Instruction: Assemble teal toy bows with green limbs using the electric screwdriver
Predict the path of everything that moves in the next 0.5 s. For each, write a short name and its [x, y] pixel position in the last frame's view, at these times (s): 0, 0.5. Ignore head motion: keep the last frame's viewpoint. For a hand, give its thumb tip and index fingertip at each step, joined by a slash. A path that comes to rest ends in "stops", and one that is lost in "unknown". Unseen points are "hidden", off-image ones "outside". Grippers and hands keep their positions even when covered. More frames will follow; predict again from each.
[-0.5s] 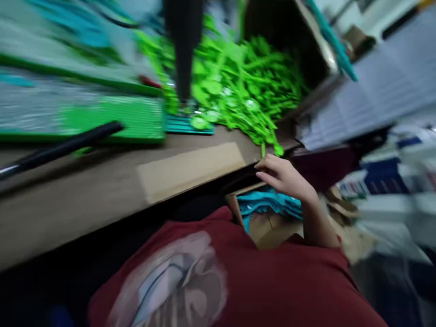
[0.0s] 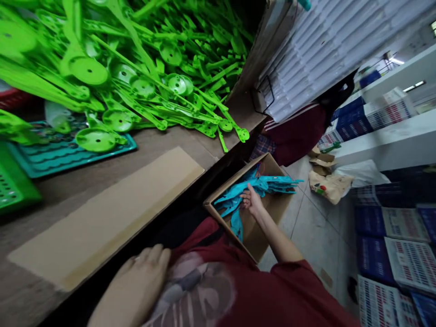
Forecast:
teal bow half with wires: [258, 186] [292, 185]
right hand: [243, 186]/[242, 193] [272, 204]/[266, 207]

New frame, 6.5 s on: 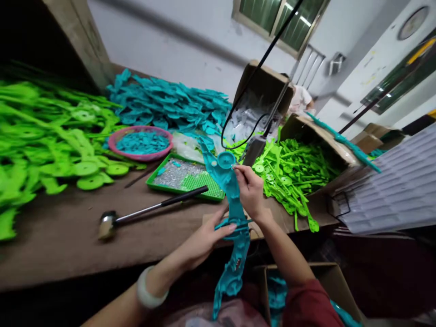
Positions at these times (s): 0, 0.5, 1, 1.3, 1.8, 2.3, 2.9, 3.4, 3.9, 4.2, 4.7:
teal bow half with wires: [236, 221] [181, 216] [177, 227] [180, 230] [191, 235] [192, 239] [197, 235] [197, 234] [194, 234] [195, 233] [189, 219]
left hand: [240, 225]/[238, 208] [188, 203]/[191, 200] [195, 212]/[194, 216] [190, 209]/[193, 217] [197, 215]/[204, 229] [199, 234]/[189, 257] [204, 243]/[204, 241] [203, 241]/[200, 238] [202, 241]/[202, 236] [201, 247]/[202, 238] [193, 250]/[204, 231]
right hand: [237, 171]/[232, 171] [232, 182]/[231, 177] [199, 218]/[202, 225] [210, 224]/[207, 228] [208, 249]/[207, 253] [210, 245]/[209, 250] [209, 244]/[207, 249] [220, 244]/[216, 240] [212, 241]/[209, 243] [207, 242]/[206, 238] [198, 236]/[196, 238]

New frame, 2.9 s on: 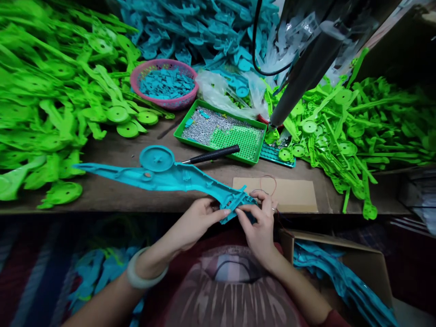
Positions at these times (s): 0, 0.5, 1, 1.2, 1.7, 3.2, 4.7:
teal bow half with wires: [228, 198] [228, 198] [226, 197] [226, 197] [220, 181] [195, 177] [218, 174]
left hand: [235, 211]/[235, 206] [234, 209]/[232, 202] [233, 208]/[233, 200] [232, 213]/[233, 203] [224, 215]/[235, 198] [203, 185]/[198, 184] [232, 198]/[228, 185]
right hand: [241, 209]/[239, 213] [252, 212]/[248, 207] [244, 207]/[241, 208] [238, 209]/[238, 205] [229, 200]/[227, 202] [234, 188]/[234, 183] [209, 173]/[208, 177]

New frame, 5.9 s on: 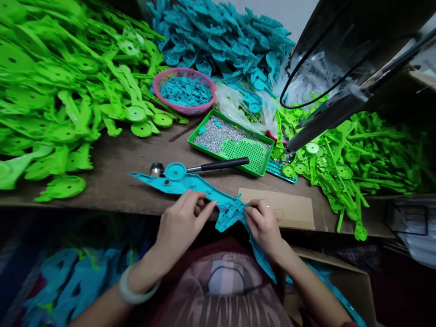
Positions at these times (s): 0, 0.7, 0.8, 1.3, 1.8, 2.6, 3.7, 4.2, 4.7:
teal bow half with wires: [228, 208] [226, 207] [225, 208] [224, 209] [225, 207] [249, 198] hidden hidden [156, 241]
left hand: [213, 204]/[207, 203] [211, 202]/[215, 208] [212, 204]/[214, 210] [211, 204]/[215, 208] [185, 184]/[185, 185] [156, 193]/[158, 196] [170, 135]/[167, 145] unknown
right hand: [248, 213]/[243, 213] [245, 221]/[239, 218] [243, 225]/[237, 223] [234, 234]/[230, 224] [243, 229]/[240, 217] [281, 210]/[272, 198] unknown

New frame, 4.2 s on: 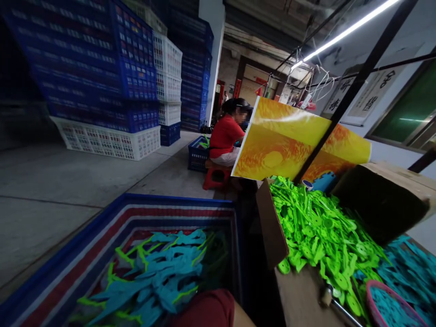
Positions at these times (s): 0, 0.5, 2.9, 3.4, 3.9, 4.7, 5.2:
plain teal bow half: hidden hidden outside outside outside outside [385, 221]

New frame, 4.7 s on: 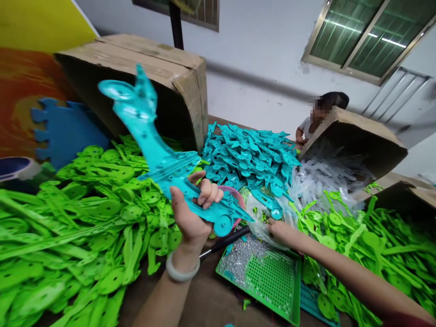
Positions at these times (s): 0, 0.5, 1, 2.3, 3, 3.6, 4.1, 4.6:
plain teal bow half: [169, 170] [39, 240] [53, 215] [26, 217] hidden hidden [50, 214] [13, 225]
small green plastic piece: [267, 220] [258, 198] [217, 195] [203, 179] hidden hidden [170, 175] [205, 169]
left hand: [173, 186]/[206, 177] [126, 194]/[183, 196] [112, 222]/[163, 200] [152, 180]/[121, 195] unknown
right hand: [272, 232]/[268, 233] [256, 196]/[252, 197] [224, 197]/[219, 198] [206, 190]/[199, 179] [190, 195]/[185, 179] [188, 196]/[187, 173] [185, 178]/[179, 158] [201, 173]/[200, 172]

